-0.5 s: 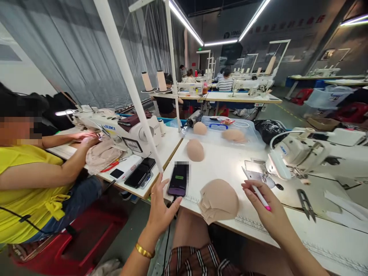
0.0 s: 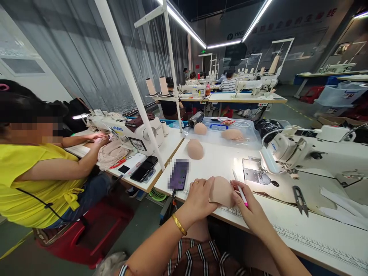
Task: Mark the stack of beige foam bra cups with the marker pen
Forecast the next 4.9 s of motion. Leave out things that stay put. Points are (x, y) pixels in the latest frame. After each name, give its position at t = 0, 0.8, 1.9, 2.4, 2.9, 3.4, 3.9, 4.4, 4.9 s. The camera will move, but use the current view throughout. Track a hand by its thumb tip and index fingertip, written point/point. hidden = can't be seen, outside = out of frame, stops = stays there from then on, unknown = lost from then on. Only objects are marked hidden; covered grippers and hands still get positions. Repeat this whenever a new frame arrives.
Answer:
stack of beige foam bra cups: (221, 192) (231, 218) outside outside outside outside (224, 268) (216, 261) (218, 261)
white marker pen with pink end: (241, 191) (249, 208) (267, 249) (263, 239) (257, 235) (258, 235) (282, 250) (283, 259) (283, 258)
left hand: (220, 206)/(215, 179) (229, 233)/(220, 202) (239, 275)/(236, 234) (229, 262)/(238, 243) (225, 248)/(241, 247) (220, 242)/(240, 249) (206, 232)/(226, 231) (199, 244)/(215, 244) (202, 240)/(219, 240)
right hand: (234, 192)/(232, 184) (235, 212)/(241, 200) (271, 267)/(257, 243) (275, 259)/(261, 242) (271, 251)/(259, 238) (267, 248)/(257, 236) (273, 260)/(271, 239) (277, 248)/(267, 251) (276, 245)/(270, 256)

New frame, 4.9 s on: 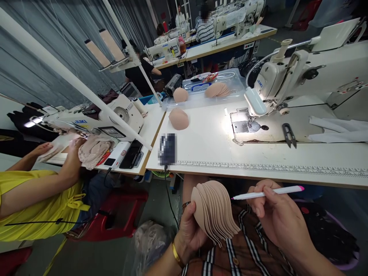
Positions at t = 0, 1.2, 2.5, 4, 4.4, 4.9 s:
white marker pen with pink end: (268, 193) (267, 195) (260, 197) (256, 201) (256, 201) (250, 207)
left hand: (194, 202)/(210, 197) (195, 201)/(212, 196) (197, 200)/(215, 197) (198, 197)/(218, 196) (198, 196)/(222, 194) (199, 196)/(219, 195)
right hand: (262, 185)/(257, 195) (258, 187)/(252, 196) (254, 190)/(248, 199) (250, 196)/(243, 202) (249, 197)/(240, 202) (245, 203)/(234, 207)

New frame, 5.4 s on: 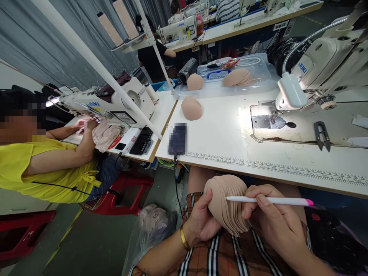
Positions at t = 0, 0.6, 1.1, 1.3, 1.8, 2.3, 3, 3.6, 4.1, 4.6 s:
stack of beige foam bra cups: (227, 202) (226, 202) (226, 203) (228, 204) (235, 205) (226, 190) (220, 197) (222, 197) stops
white marker pen with pink end: (270, 200) (275, 202) (268, 205) (282, 203) (256, 198) (261, 207) (293, 185) (292, 189) (290, 189) (285, 192)
left hand: (210, 188)/(230, 189) (210, 188)/(229, 188) (212, 190)/(232, 191) (212, 191)/(227, 188) (243, 234)/(225, 167) (209, 188)/(229, 177) (201, 197)/(214, 175) (205, 197)/(218, 178) (207, 197)/(222, 180) (209, 198)/(220, 178)
right hand: (262, 195)/(251, 197) (267, 197)/(256, 200) (262, 200)/(250, 203) (271, 196)/(259, 195) (236, 212)/(237, 188) (235, 213)/(257, 190) (287, 176)/(272, 187) (287, 178)/(278, 197) (281, 181)/(274, 200) (276, 184)/(267, 197)

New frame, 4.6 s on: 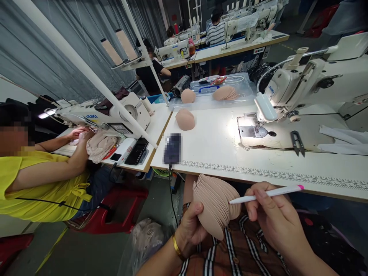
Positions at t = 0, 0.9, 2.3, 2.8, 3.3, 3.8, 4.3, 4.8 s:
white marker pen with pink end: (267, 195) (267, 192) (264, 194) (262, 195) (259, 197) (260, 199) (260, 199) (257, 200)
left hand: (202, 205)/(213, 185) (203, 204)/(214, 183) (203, 201)/(215, 184) (205, 201)/(214, 184) (207, 201)/(214, 184) (206, 201)/(213, 184) (207, 199)/(213, 184) (207, 197)/(214, 184)
right hand: (259, 187)/(253, 201) (259, 186)/(252, 198) (255, 189)/(249, 200) (255, 190)/(247, 200) (251, 193)/(244, 202) (250, 193)/(243, 202) (253, 194)/(244, 204) (249, 195)/(241, 204)

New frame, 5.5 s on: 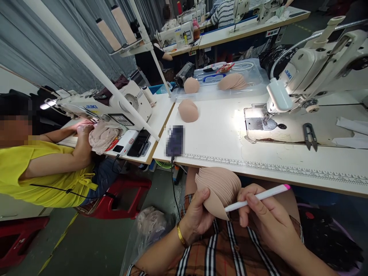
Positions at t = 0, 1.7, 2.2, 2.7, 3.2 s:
stack of beige foam bra cups: (218, 190) (222, 101) (223, 108) stops
white marker pen with pink end: (257, 198) outside outside hidden hidden
black smartphone with charging cable: (175, 141) (175, 141) (175, 141) (173, 143) (187, 156)
left hand: (208, 187)/(214, 175) (235, 101)/(223, 96) (257, 163)/(268, 157) (181, 153)/(162, 141) (191, 172)/(174, 153)
right hand: (250, 193)/(241, 203) outside/(332, 168) outside unknown

